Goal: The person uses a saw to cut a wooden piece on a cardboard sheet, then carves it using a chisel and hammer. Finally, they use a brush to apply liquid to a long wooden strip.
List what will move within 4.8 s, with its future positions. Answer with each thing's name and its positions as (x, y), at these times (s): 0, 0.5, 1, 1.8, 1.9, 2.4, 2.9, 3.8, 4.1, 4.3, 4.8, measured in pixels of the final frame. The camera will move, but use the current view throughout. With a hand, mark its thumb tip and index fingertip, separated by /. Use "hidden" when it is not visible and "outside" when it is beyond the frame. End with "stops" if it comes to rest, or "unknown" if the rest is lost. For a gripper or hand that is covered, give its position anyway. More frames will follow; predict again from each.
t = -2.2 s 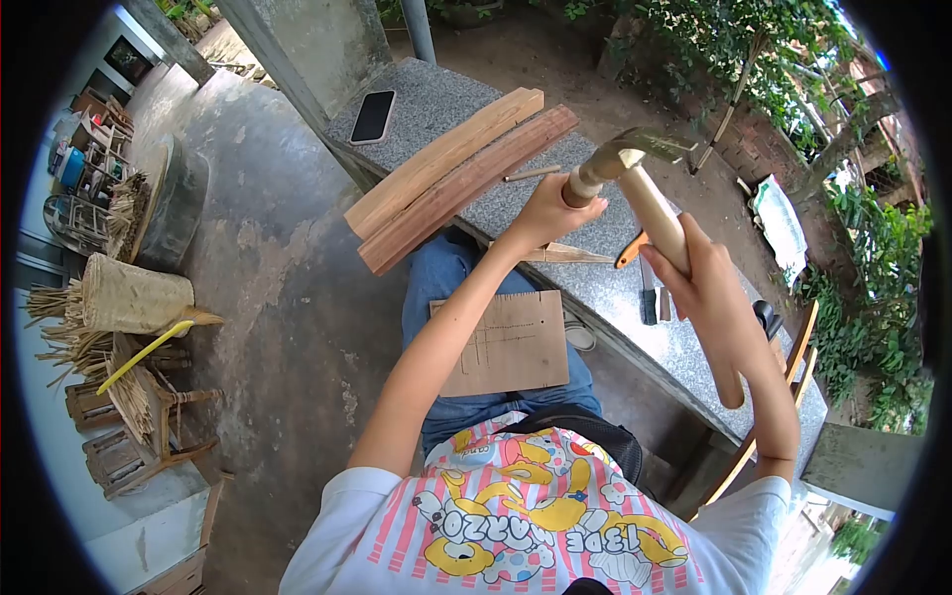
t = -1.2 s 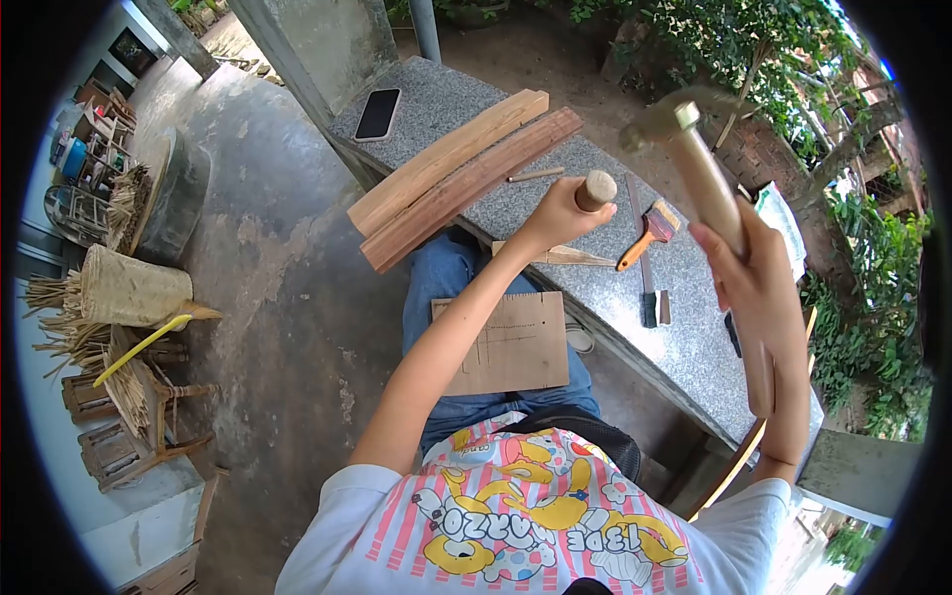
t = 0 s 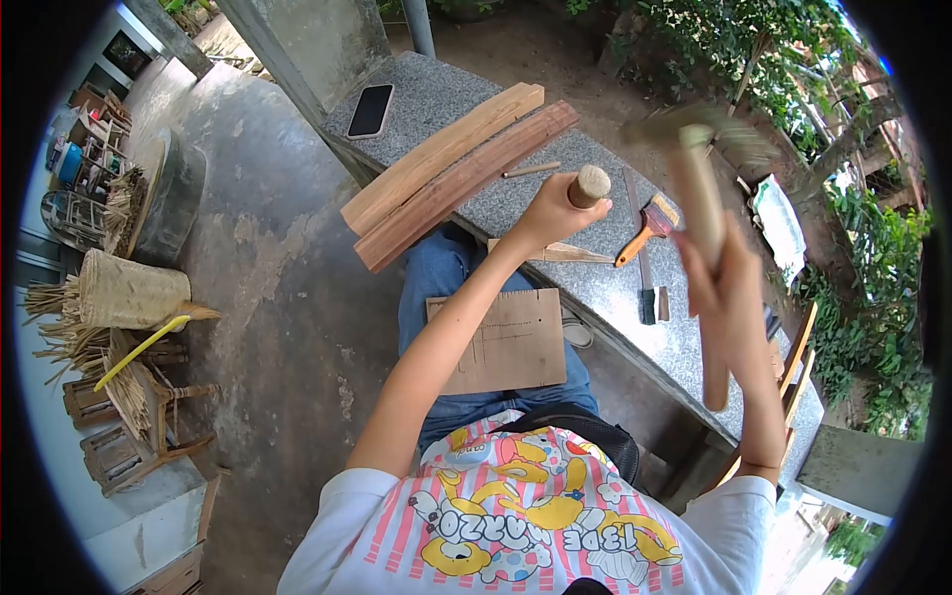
claw hammer with wooden handle: (704, 223) (649, 277) (618, 298) (615, 295) (613, 296) (611, 298) (610, 298) (610, 298) (617, 294) (670, 290) (713, 303)
chisel with wooden handle: (580, 196) (568, 205) (524, 201) (500, 178) (497, 190) (522, 246) (516, 246) (519, 253) (556, 236) (572, 231) (575, 235)
left hand: (613, 208)/(598, 207) (602, 212)/(588, 213) (556, 194)/(542, 204) (507, 144)/(493, 160) (505, 154)/(490, 174) (553, 235)/(537, 250) (537, 229)/(530, 242) (550, 242)/(536, 251) (595, 226)/(575, 233) (611, 233)/(585, 235) (616, 236)/(590, 236)
right hand: (677, 239)/(689, 234) (630, 274)/(648, 286) (606, 303)/(623, 312) (603, 296)/(618, 308) (600, 299)/(615, 309) (599, 301)/(614, 308) (599, 300)/(614, 308) (599, 300)/(615, 308) (604, 297)/(619, 309) (652, 286)/(653, 300) (679, 331)/(703, 321)

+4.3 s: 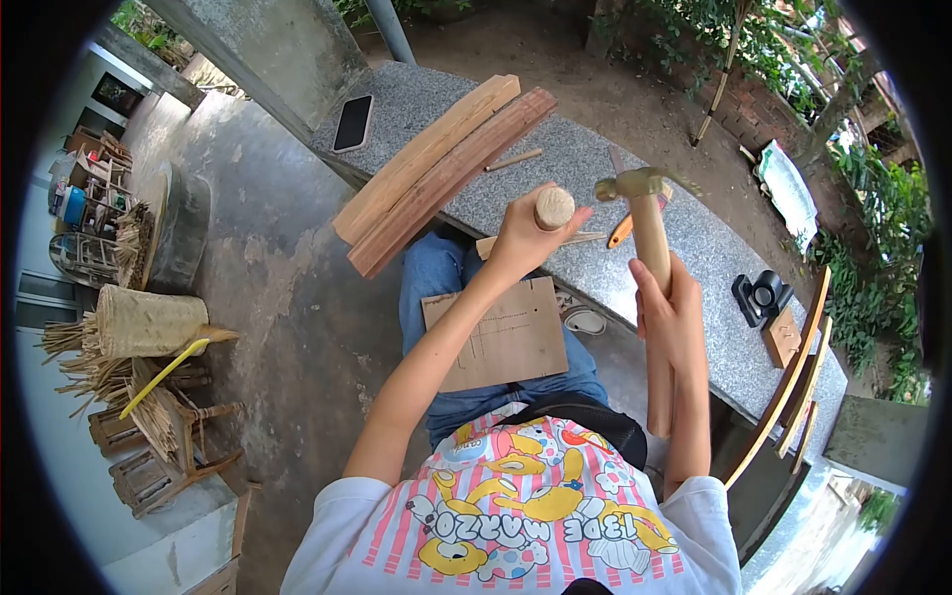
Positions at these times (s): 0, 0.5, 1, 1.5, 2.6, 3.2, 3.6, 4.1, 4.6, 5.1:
claw hammer with wooden handle: (654, 265) (687, 272) (702, 251) (670, 247) (693, 247) (737, 193) (681, 222) (700, 286) (691, 296) (691, 302)
chisel with wooden handle: (547, 216) (550, 219) (545, 211) (551, 210) (552, 207) (541, 189) (521, 185) (418, 258) (487, 309) (573, 326)
left hand: (587, 213)/(561, 218) (592, 215)/(566, 219) (582, 210)/(564, 214) (586, 208)/(573, 207) (585, 205)/(573, 208) (575, 189)/(564, 191) (564, 188)/(550, 195) (439, 235)/(430, 250) (532, 307)/(507, 309) (619, 364)/(594, 321)
right hand: (634, 263)/(639, 278) (650, 306)/(681, 294) (657, 284)/(685, 273) (631, 275)/(662, 262) (661, 279)/(690, 281) (693, 216)/(706, 220) (651, 238)/(668, 239) (688, 278)/(703, 250) (678, 294)/(694, 267) (548, 356)/(545, 318)

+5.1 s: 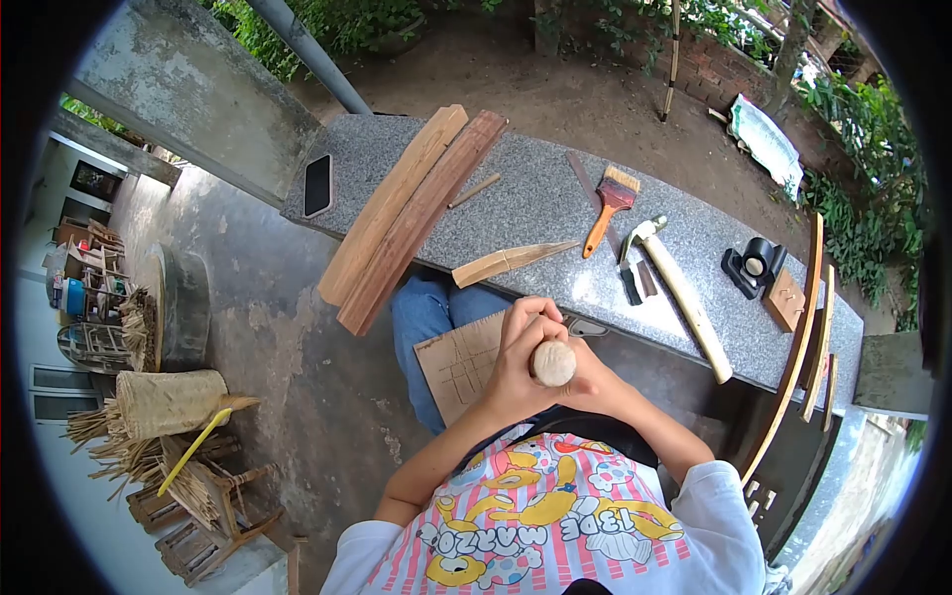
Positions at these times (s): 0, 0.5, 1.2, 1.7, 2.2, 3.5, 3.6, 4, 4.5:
chisel with wooden handle: (547, 354) (616, 341) (622, 389) (571, 359) (554, 358) (587, 305) (569, 292) (520, 189) (520, 179)
short pointed wooden piece: (512, 259) (514, 258) (524, 324) (525, 347) (526, 348) (416, 201) (410, 208) stops
left hand: (597, 385)/(565, 347) (492, 276)/(484, 260) (481, 354)/(482, 345) (500, 369)/(494, 362) (501, 375)/(497, 375) (416, 232)/(402, 222) (432, 273)/(431, 279) (470, 389)/(424, 365) (501, 425)/(439, 378)
right hand: (531, 386)/(521, 350) (590, 362)/(590, 345) (579, 400)/(589, 405) (532, 372)/(548, 370) (528, 378)/(530, 370) (574, 314)/(592, 297) (556, 299)/(574, 277) (515, 169)/(539, 146) (590, 209)/(598, 194)

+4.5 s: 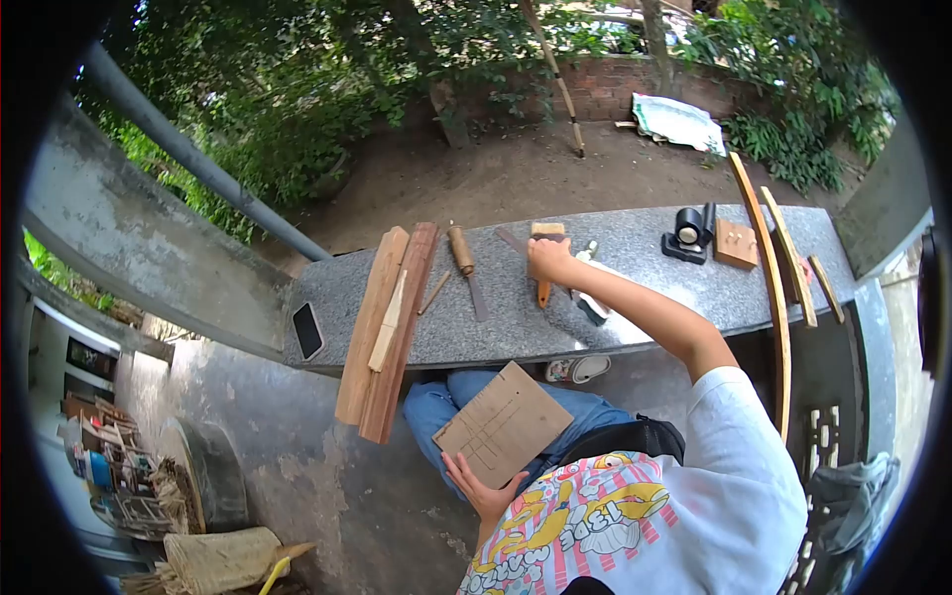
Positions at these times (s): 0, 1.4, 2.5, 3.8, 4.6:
paintbrush with orange handle: (546, 262) (809, 284) (561, 398) (499, 437) (592, 349)
long light wooden strip: (790, 256) (788, 250) (484, 443) (504, 425) (512, 424)
left hand: (530, 474)/(460, 453) (526, 468)/(464, 451) (524, 480)/(437, 485) (427, 477)/(437, 466) (424, 481)/(435, 471)
right hand: (531, 266)/(532, 251) (800, 295)/(804, 307) (575, 402)/(548, 390) (522, 432)/(495, 422) (614, 339)/(612, 336)

